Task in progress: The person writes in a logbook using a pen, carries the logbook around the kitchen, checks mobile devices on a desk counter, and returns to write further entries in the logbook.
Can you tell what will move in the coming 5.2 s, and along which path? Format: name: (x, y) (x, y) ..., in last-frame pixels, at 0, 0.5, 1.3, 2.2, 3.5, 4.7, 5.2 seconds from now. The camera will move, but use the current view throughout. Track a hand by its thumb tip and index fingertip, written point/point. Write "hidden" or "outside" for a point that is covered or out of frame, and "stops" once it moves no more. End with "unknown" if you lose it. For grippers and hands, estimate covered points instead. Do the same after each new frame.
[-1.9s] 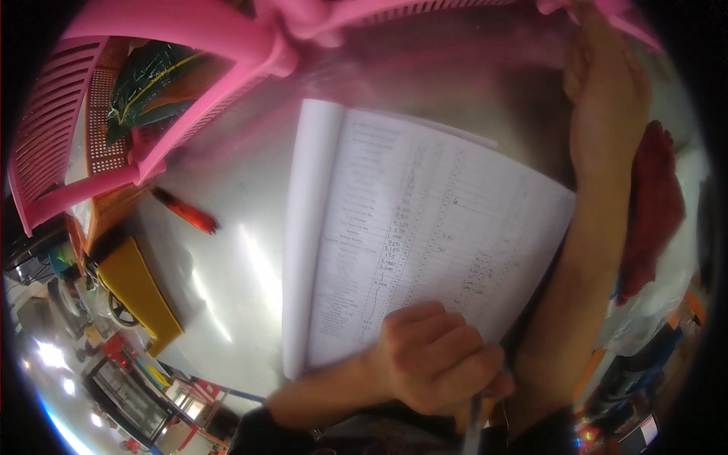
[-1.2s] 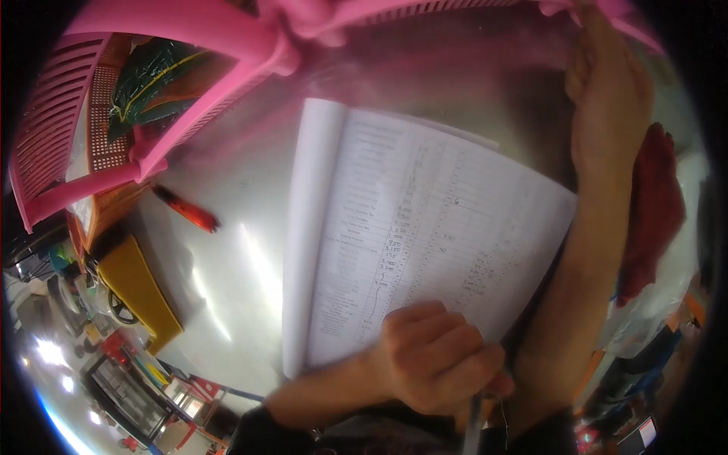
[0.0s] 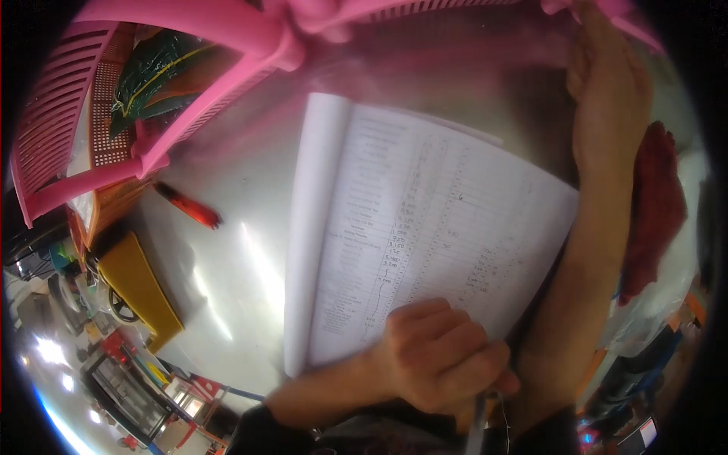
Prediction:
clear pen with black grip: (478, 416) (479, 416) (481, 398) (461, 396) (439, 358) (461, 356) (456, 350)
left hand: (523, 394)/(491, 347) (524, 391)/(491, 348) (512, 336)/(509, 332) (498, 326)/(505, 327) (482, 283)/(467, 283) (491, 282)/(484, 283) (487, 280)/(479, 278)

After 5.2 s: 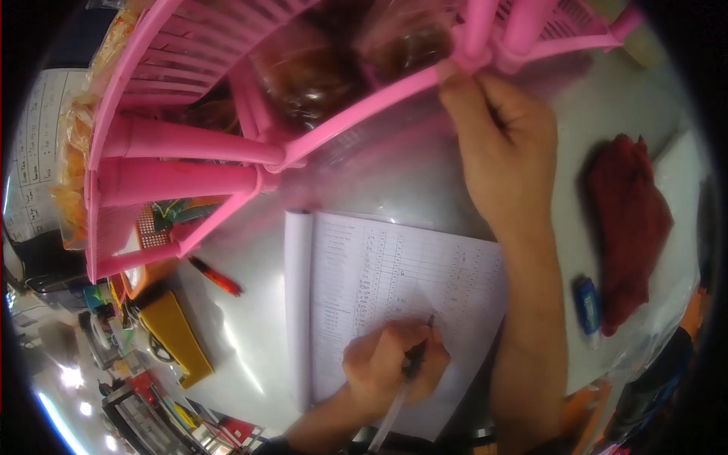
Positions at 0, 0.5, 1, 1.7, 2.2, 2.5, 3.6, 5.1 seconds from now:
clear pen with black grip: (404, 387) (396, 388) (298, 351) hidden hidden hidden hidden hidden
left hand: (436, 333)/(419, 333) (429, 331)/(411, 331) (354, 294)/(353, 295) (384, 342)/(378, 314) (408, 423)/(404, 416) (391, 427)/(385, 423) (444, 434)/(437, 433) (449, 442)/(442, 442)
right hand: (443, 68)/(459, 123) (431, 71)/(441, 116) (374, 54)/(395, 103) outside outside outside outside outside

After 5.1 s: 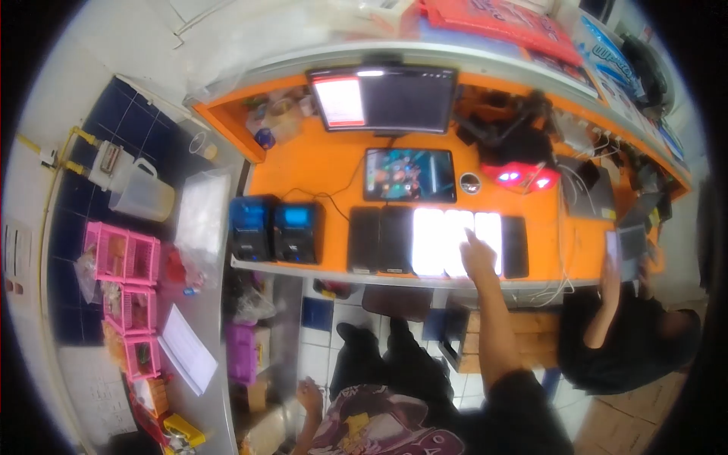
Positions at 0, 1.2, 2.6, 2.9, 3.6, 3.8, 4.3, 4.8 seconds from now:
right hand: (463, 244)/(465, 225) (452, 267)/(457, 245) (455, 280)/(465, 260) (466, 281)/(477, 268) (447, 267)/(457, 245) (441, 268)/(448, 253) (434, 306)/(445, 286) (447, 277)/(454, 258)

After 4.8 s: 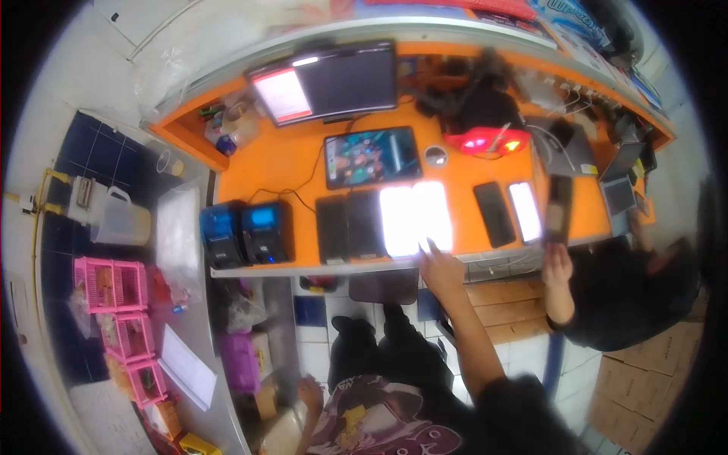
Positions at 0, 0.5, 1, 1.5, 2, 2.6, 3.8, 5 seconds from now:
right hand: (423, 256)/(428, 235) (428, 252)/(434, 231) (446, 246)/(455, 228) (442, 248)/(450, 227) (429, 250)/(433, 229) (432, 254)/(437, 243) (425, 316)/(429, 316) (425, 322)/(428, 327)

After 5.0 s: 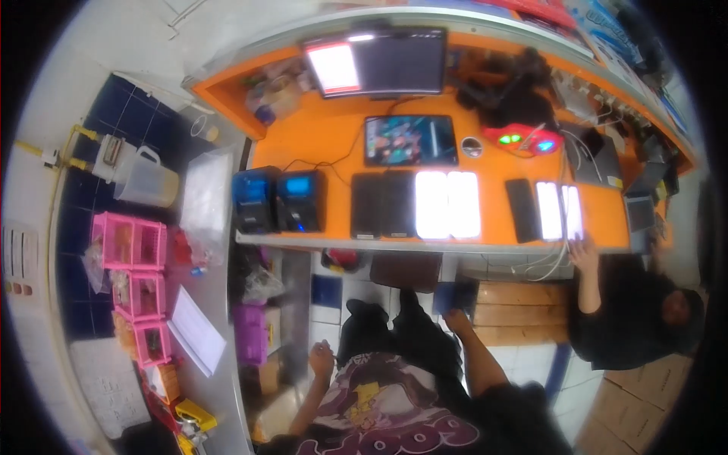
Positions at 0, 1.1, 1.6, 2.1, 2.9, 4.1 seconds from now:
left hand: (324, 340)/(329, 347) (324, 338)/(326, 336) (336, 294)/(357, 293) (375, 294)/(396, 315) (399, 288)/(419, 299) (312, 292)/(338, 297)
right hand: (442, 311)/(444, 318) (338, 322)/(336, 320) (358, 319)/(353, 314) (406, 323)/(401, 317) (421, 323)/(414, 312) (329, 313)/(329, 308)

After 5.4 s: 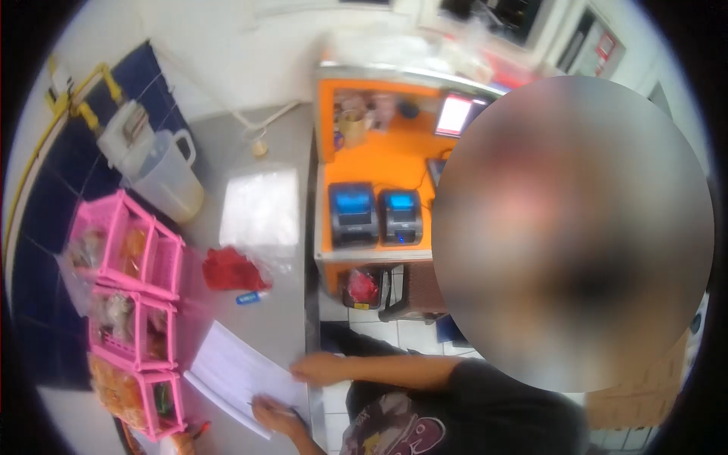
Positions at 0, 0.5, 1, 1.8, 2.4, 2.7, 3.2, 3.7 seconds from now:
clear pen with black grip: (279, 409) (267, 403) (242, 398) (237, 366) stops
left hand: (266, 399)/(258, 399) (253, 391)/(251, 391) (234, 380)/(231, 385) (235, 350)/(228, 354) stops
right hand: (296, 378)/(300, 376) (196, 320)/(208, 321) (198, 327)/(208, 322) stops

